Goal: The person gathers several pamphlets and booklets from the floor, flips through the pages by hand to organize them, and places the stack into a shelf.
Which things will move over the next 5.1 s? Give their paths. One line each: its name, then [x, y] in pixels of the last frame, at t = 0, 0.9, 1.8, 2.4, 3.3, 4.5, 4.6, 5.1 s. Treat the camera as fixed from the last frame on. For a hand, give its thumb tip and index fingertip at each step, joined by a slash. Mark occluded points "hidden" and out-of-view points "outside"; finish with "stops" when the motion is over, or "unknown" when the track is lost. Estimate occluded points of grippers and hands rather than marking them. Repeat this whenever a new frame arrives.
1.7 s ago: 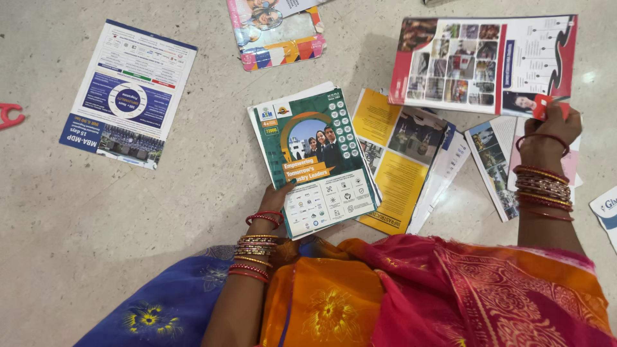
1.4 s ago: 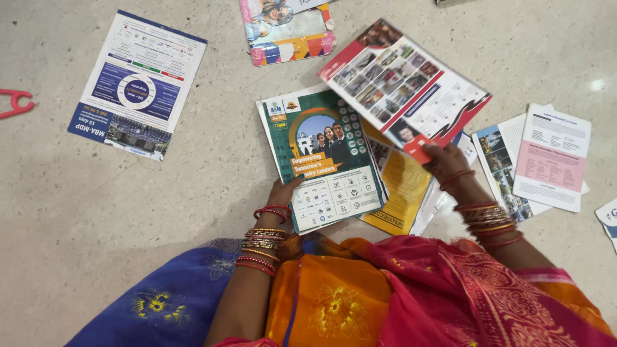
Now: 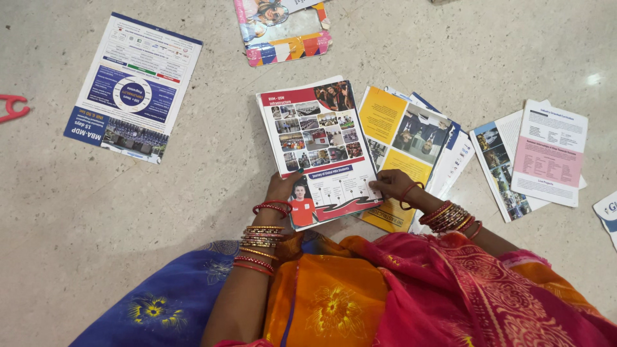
stack of pamphlets: [318, 156] [320, 133] [321, 140] [309, 155] [311, 155] [308, 156] [309, 157] [322, 162]
red and white photo collage pamphlet: [321, 154] [320, 131] [322, 139] [309, 155] [311, 155] [303, 156] [297, 157] [280, 135]
yellow Infrastructure pamphlet: [400, 154] [400, 154] [400, 154] [401, 152] [459, 103] [366, 132] [357, 134] [337, 132]
left hand: [300, 171]/[301, 169] [290, 148]/[295, 146] [293, 156]/[287, 149] [286, 177]/[285, 172] [287, 177]/[288, 170] [298, 175]/[299, 170] [299, 175]/[300, 168] [303, 175]/[303, 170]
right hand: [373, 181]/[376, 186] [364, 178]/[354, 169] [370, 171]/[363, 172] [432, 143]/[452, 120] [501, 108]/[503, 110] [406, 151]/[420, 139] [396, 156]/[411, 143] [380, 145]/[389, 123]

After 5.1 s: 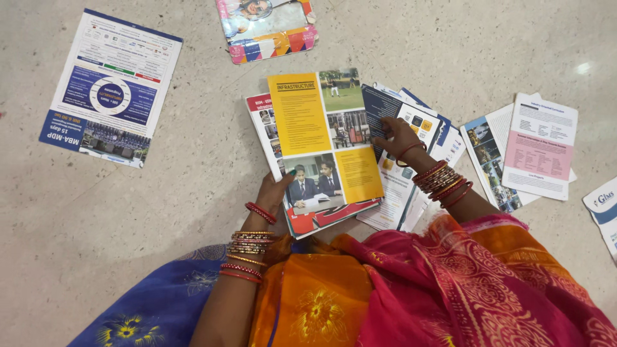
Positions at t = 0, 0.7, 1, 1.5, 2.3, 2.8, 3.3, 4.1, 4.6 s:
stack of pamphlets: [313, 162] [324, 172] [334, 175] [319, 166] [299, 157] [303, 157] [306, 153] [309, 157] [304, 149]
yellow Infrastructure pamphlet: [324, 141] [323, 159] [333, 169] [321, 164] [302, 157] [305, 155] [309, 153] [302, 157] [301, 144]
navy and white pamphlet with square icons: [400, 164] [400, 164] [400, 164] [397, 151] [421, 126] [429, 93] [403, 101] [306, 124] [360, 92]
left hand: [294, 175]/[294, 170] [300, 183]/[301, 180] [308, 193]/[307, 184] [292, 180]/[290, 173] [276, 175]/[274, 168] [279, 174]/[277, 166] [287, 172]/[286, 166] [290, 171]/[289, 165] [288, 166]/[287, 162]
right hand: [372, 143]/[381, 121] [364, 127]/[364, 102] [341, 120]/[338, 89] [394, 124]/[403, 92] [472, 93]/[480, 91] [489, 109]/[490, 106] [452, 130]/[454, 129] [382, 157]/[374, 137] [389, 152]/[387, 156]

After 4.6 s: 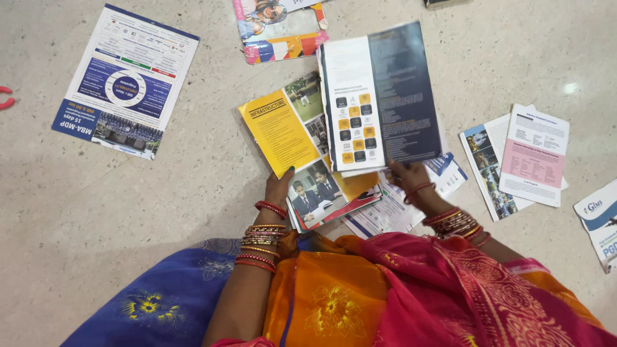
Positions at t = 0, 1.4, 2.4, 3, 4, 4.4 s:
stack of pamphlets: [308, 154] [298, 156] [298, 154] [306, 157] [296, 153] [297, 155]
navy and white pamphlet with square icons: [380, 98] [301, 148] [302, 147] [309, 149] [292, 120] [291, 119]
blue and white MBA-MDP pamphlet: [390, 198] [394, 174] [458, 117] [409, 98] [347, 149] [347, 151]
left hand: [292, 170]/[291, 166] [279, 173]/[278, 169] [281, 172]/[278, 165] [287, 170]/[287, 166] stops
right hand: [394, 160]/[391, 164] [371, 158]/[372, 132] [523, 103]/[524, 100] [480, 83]/[468, 77] [365, 102]/[363, 70] [397, 153]/[401, 161]

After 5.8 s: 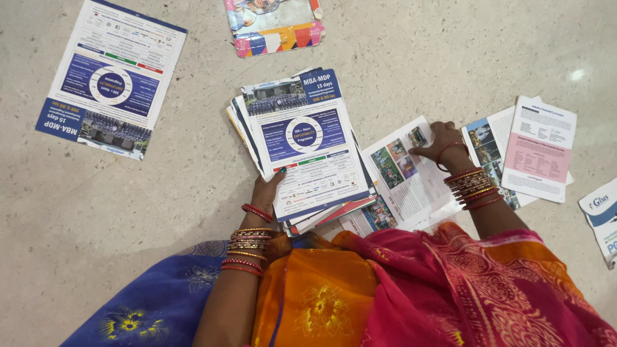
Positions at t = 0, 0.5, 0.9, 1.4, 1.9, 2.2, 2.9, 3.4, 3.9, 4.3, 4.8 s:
blue and white MBA-MDP pamphlet: [305, 143] [304, 142] [303, 142] [303, 143] [293, 142] [294, 141] [283, 142] [294, 129] [274, 123] [269, 125] [290, 88]
tan and yellow 10 PGP pamphlet: [400, 180] [409, 176] [424, 163] [450, 83] [386, 138] [386, 139] [371, 127] [363, 157] [330, 144] [330, 137] [313, 161]
right hand: [411, 153]/[433, 127] [436, 133]/[444, 127] [470, 125]/[480, 117] [529, 76]/[533, 72] [456, 140]/[463, 139] [454, 135]/[454, 134] [451, 117]/[442, 116] [410, 118]/[404, 114] [381, 116]/[387, 113] [378, 132]/[377, 128] [356, 137]/[354, 121]

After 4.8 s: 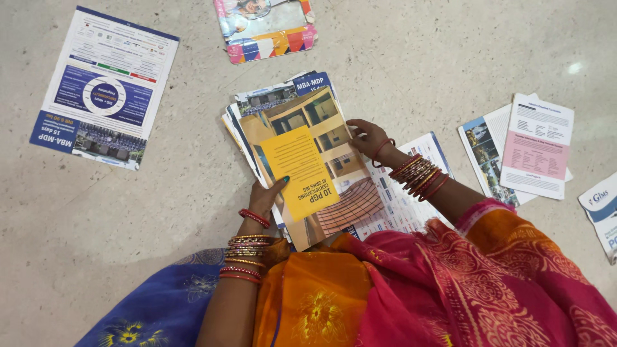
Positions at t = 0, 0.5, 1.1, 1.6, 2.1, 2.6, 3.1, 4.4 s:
stack of pamphlets: [296, 159] [296, 160] [297, 157] [296, 158] [294, 157] [297, 159] [304, 159] [365, 131]
tan and yellow 10 PGP pamphlet: [308, 167] [306, 165] [307, 164] [306, 165] [292, 152] [294, 159] hidden hidden
blue and white pamphlet with building photo and logo grid: [405, 196] [412, 192] [431, 172] [389, 133] [369, 161] [376, 149] [312, 166] [360, 160]
left hand: [286, 180]/[283, 172] [282, 175]/[279, 169] [283, 175]/[279, 171] [283, 175]/[279, 170] [284, 175]/[280, 171] [284, 175]/[282, 170] [284, 173]/[281, 172] [318, 166]/[317, 158]
right hand: [352, 141]/[349, 125] [417, 167]/[440, 141] [462, 129]/[467, 125] [451, 139]/[450, 136] [444, 134]/[433, 130] [419, 150]/[415, 152] [358, 141]/[358, 116] [388, 148]/[386, 136]

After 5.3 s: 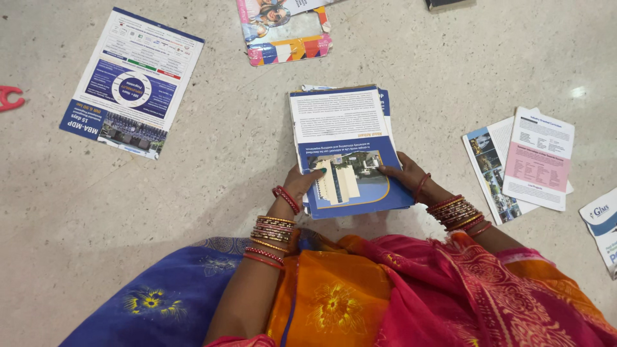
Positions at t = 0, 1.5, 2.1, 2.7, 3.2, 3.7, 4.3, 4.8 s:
stack of pamphlets: [349, 151] [356, 118] [348, 129] [328, 81] [337, 184] [447, 240] hidden hidden
blue and white pamphlet with building photo and logo grid: [349, 152] [358, 118] [350, 129] [330, 81] [339, 185] [447, 240] hidden hidden
left hand: [322, 172]/[318, 164] [322, 163]/[319, 160] [319, 146]/[320, 146] [305, 125]/[303, 119] [296, 216]/[294, 210] [371, 194]/[366, 181] unknown
right hand: [381, 169]/[385, 158] [386, 162]/[384, 156] [384, 152]/[379, 150] [366, 123]/[367, 112] [403, 225]/[402, 205] [587, 289]/[555, 252] unknown

